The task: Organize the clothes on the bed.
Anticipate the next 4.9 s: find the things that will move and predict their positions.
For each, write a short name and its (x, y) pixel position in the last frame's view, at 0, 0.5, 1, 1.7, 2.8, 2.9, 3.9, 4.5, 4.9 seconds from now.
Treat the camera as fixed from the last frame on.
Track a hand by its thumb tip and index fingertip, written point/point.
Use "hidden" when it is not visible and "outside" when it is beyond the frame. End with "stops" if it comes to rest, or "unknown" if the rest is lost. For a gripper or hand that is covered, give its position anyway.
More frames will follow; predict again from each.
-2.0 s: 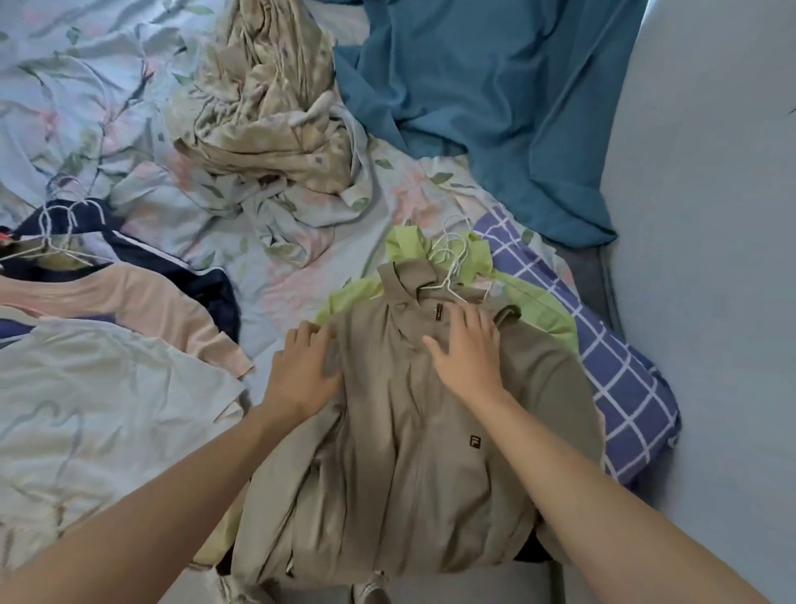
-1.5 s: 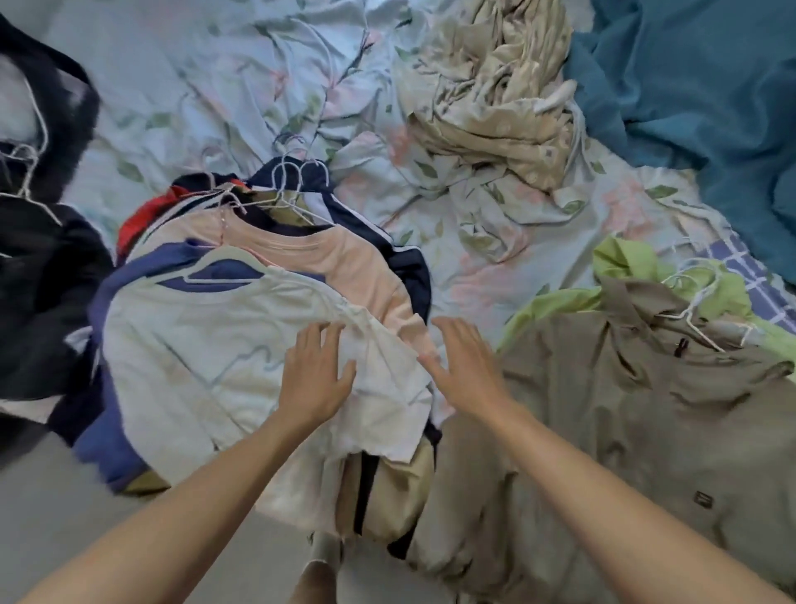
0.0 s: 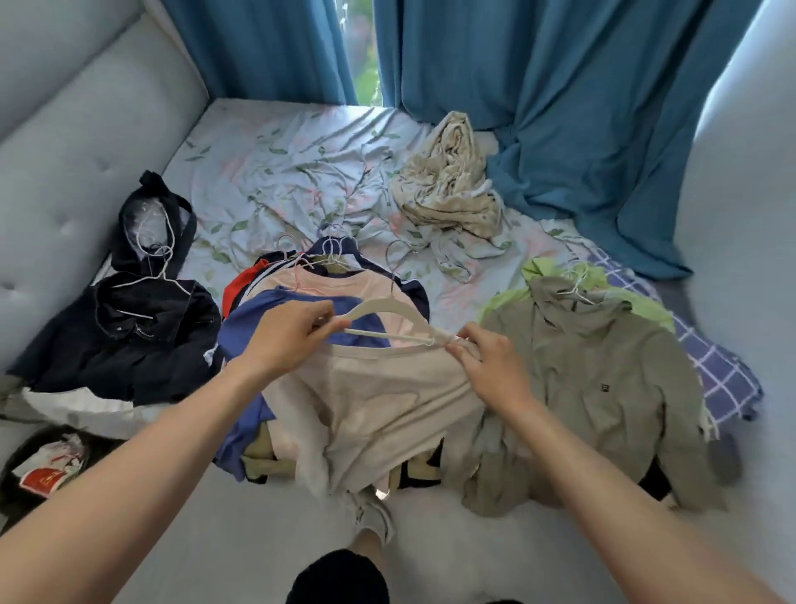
white T-shirt on hanger: (373, 405) (572, 487) (598, 488) (561, 430) (567, 408) (560, 414) (543, 371) stops
blue shorts on pink hanger: (249, 349) (249, 349) (249, 349) (249, 349) (249, 349) (249, 349) (278, 317) (224, 345) (76, 364)
left hand: (346, 317)/(316, 331) (586, 379)/(540, 414) (659, 455)/(639, 471) (517, 288)/(495, 305) (509, 307)/(508, 299) (485, 315)/(483, 308) (259, 312)/(250, 304) (195, 324)/(186, 335) (29, 329)/(19, 346)
right hand: (448, 345)/(461, 350) (761, 402)/(764, 380) (661, 353)/(657, 374) (686, 293)/(671, 320) (591, 303)/(592, 298) (570, 309)/(572, 302) (349, 316)/(356, 314) (311, 331)/(310, 327) (178, 338)/(170, 337)

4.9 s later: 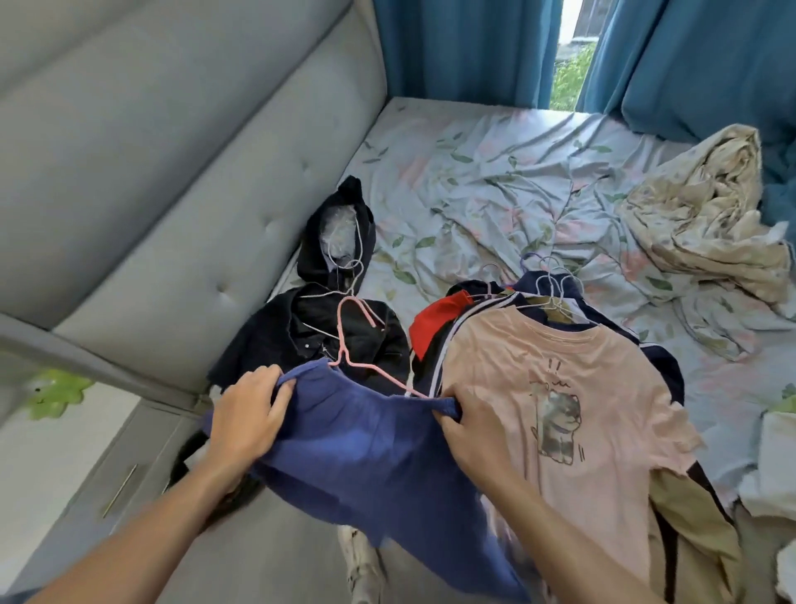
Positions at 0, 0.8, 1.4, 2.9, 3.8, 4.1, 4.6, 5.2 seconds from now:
blue shorts on pink hanger: (367, 461) (336, 376) (331, 355) stops
pink cartoon T-shirt on hanger: (560, 430) (560, 430) (547, 432) outside outside outside outside outside
left hand: (289, 380)/(275, 398) (329, 300)/(330, 283) (506, 325)/(500, 318) outside outside outside outside (540, 354)/(538, 327)
right hand: (442, 416)/(441, 418) (411, 318)/(415, 303) (595, 343)/(605, 323) outside outside outside outside (633, 372)/(637, 354)

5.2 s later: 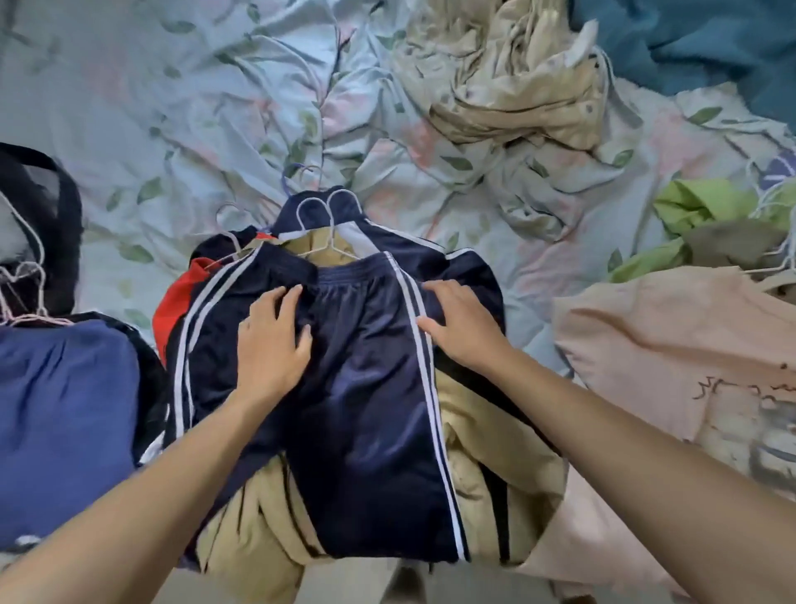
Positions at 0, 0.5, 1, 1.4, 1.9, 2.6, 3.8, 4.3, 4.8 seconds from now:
shiny navy striped pants on white hanger: (348, 399) (329, 401) (336, 451) outside outside outside (42, 401) stops
tan and black jacket on hanger: (491, 461) (491, 461) (491, 461) (491, 461) (491, 461) (491, 461) (348, 414) (321, 440) outside
left hand: (304, 330)/(291, 292) (262, 296)/(233, 276) (269, 346)/(262, 348) outside outside outside (226, 306)/(216, 302) (145, 354)/(153, 361) unknown
right hand: (419, 318)/(426, 286) (392, 305)/(402, 300) (408, 386)/(429, 386) (356, 585)/outside outside outside (361, 294)/(381, 271) (331, 333)/(343, 336) unknown

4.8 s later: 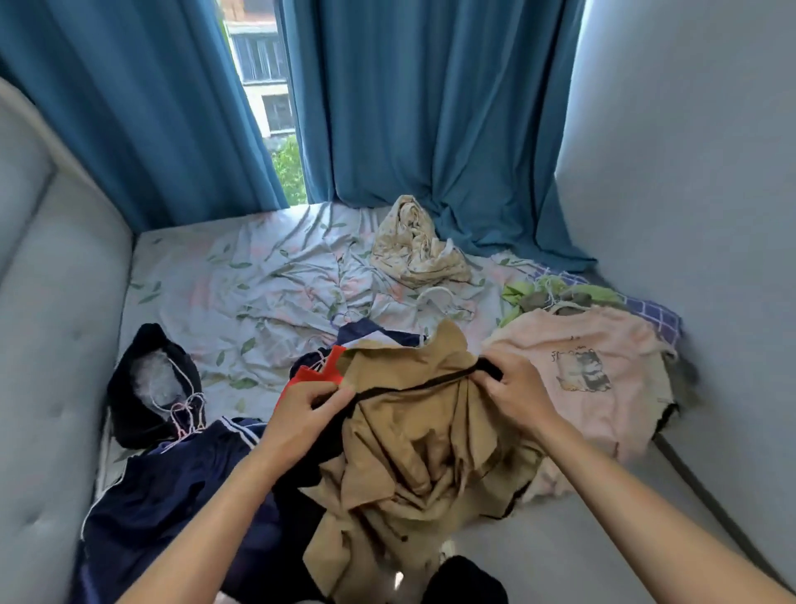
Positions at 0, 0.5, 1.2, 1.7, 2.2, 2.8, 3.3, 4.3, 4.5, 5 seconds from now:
tan and black jacket on hanger: (410, 448) (485, 452) (730, 496) outside outside (781, 378) (702, 342) (548, 354) stops
left hand: (355, 383)/(335, 420) (481, 361)/(441, 391) (756, 344)/(756, 353) outside outside outside (689, 254)/(673, 272) (516, 342)/(497, 339) (475, 368)/(459, 362) (336, 404)/(318, 393)
right hand: (471, 371)/(475, 373) (584, 305)/(598, 259) outside outside outside outside (744, 255)/(773, 266) (550, 309)/(541, 295) (503, 336)/(494, 322) (380, 368)/(373, 351)

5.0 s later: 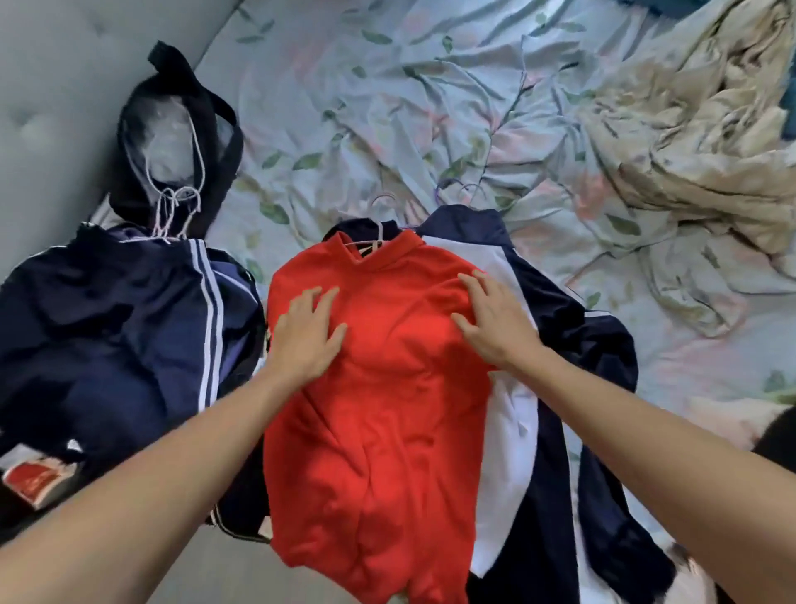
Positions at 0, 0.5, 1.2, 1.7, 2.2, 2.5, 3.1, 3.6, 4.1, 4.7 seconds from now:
red polo shirt on hanger: (379, 411) (374, 406) (420, 500) outside hidden outside outside outside stops
white and navy track jacket on hanger: (516, 411) (516, 411) (516, 411) (516, 411) (516, 411) (516, 411) (516, 411) (516, 411) (516, 411) (446, 395)
left hand: (343, 326)/(332, 290) (332, 279)/(327, 242) (493, 349)/(441, 314) unknown
right hand: (455, 316)/(465, 277) (420, 272)/(435, 276) (516, 474)/(536, 471) unknown

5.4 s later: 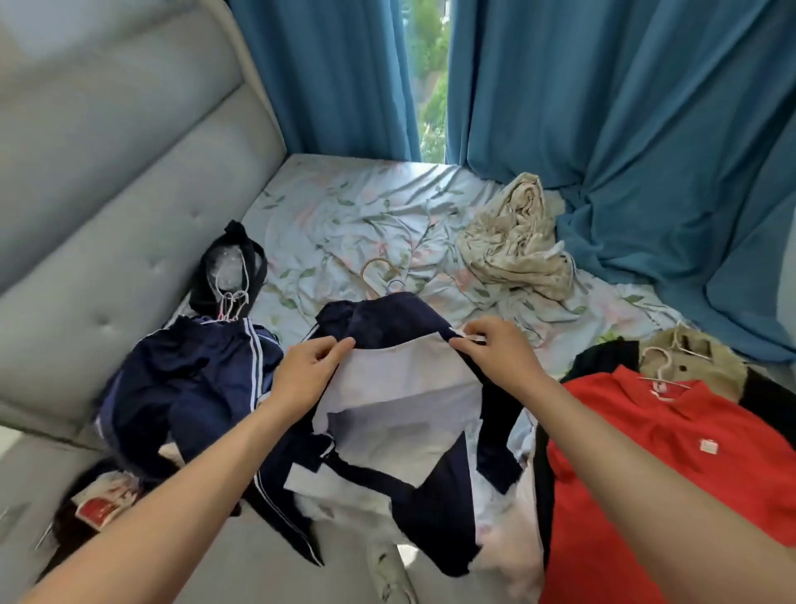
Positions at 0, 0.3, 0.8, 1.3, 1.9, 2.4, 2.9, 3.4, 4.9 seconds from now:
white and navy track jacket on hanger: (404, 411) (394, 501) outside outside outside (634, 503) (656, 436) stops
navy pants on purple hanger: (286, 479) (286, 479) (286, 479) (286, 479) (286, 479) (286, 479) (286, 479) (381, 385) (322, 456)
left hand: (351, 338)/(323, 367) (320, 436)/(285, 484) outside (303, 593)/(306, 577) outside (650, 361)/(650, 352) (470, 379)/(469, 363) (339, 333)/(333, 315) (161, 447)/(144, 485)
right hand: (451, 339)/(464, 346) (396, 409)/(392, 367) (372, 437)/(369, 490) (447, 516)/(412, 571) outside (738, 345)/(753, 324) (532, 377)/(534, 363) (412, 328)/(421, 313) (318, 441)/(330, 422)

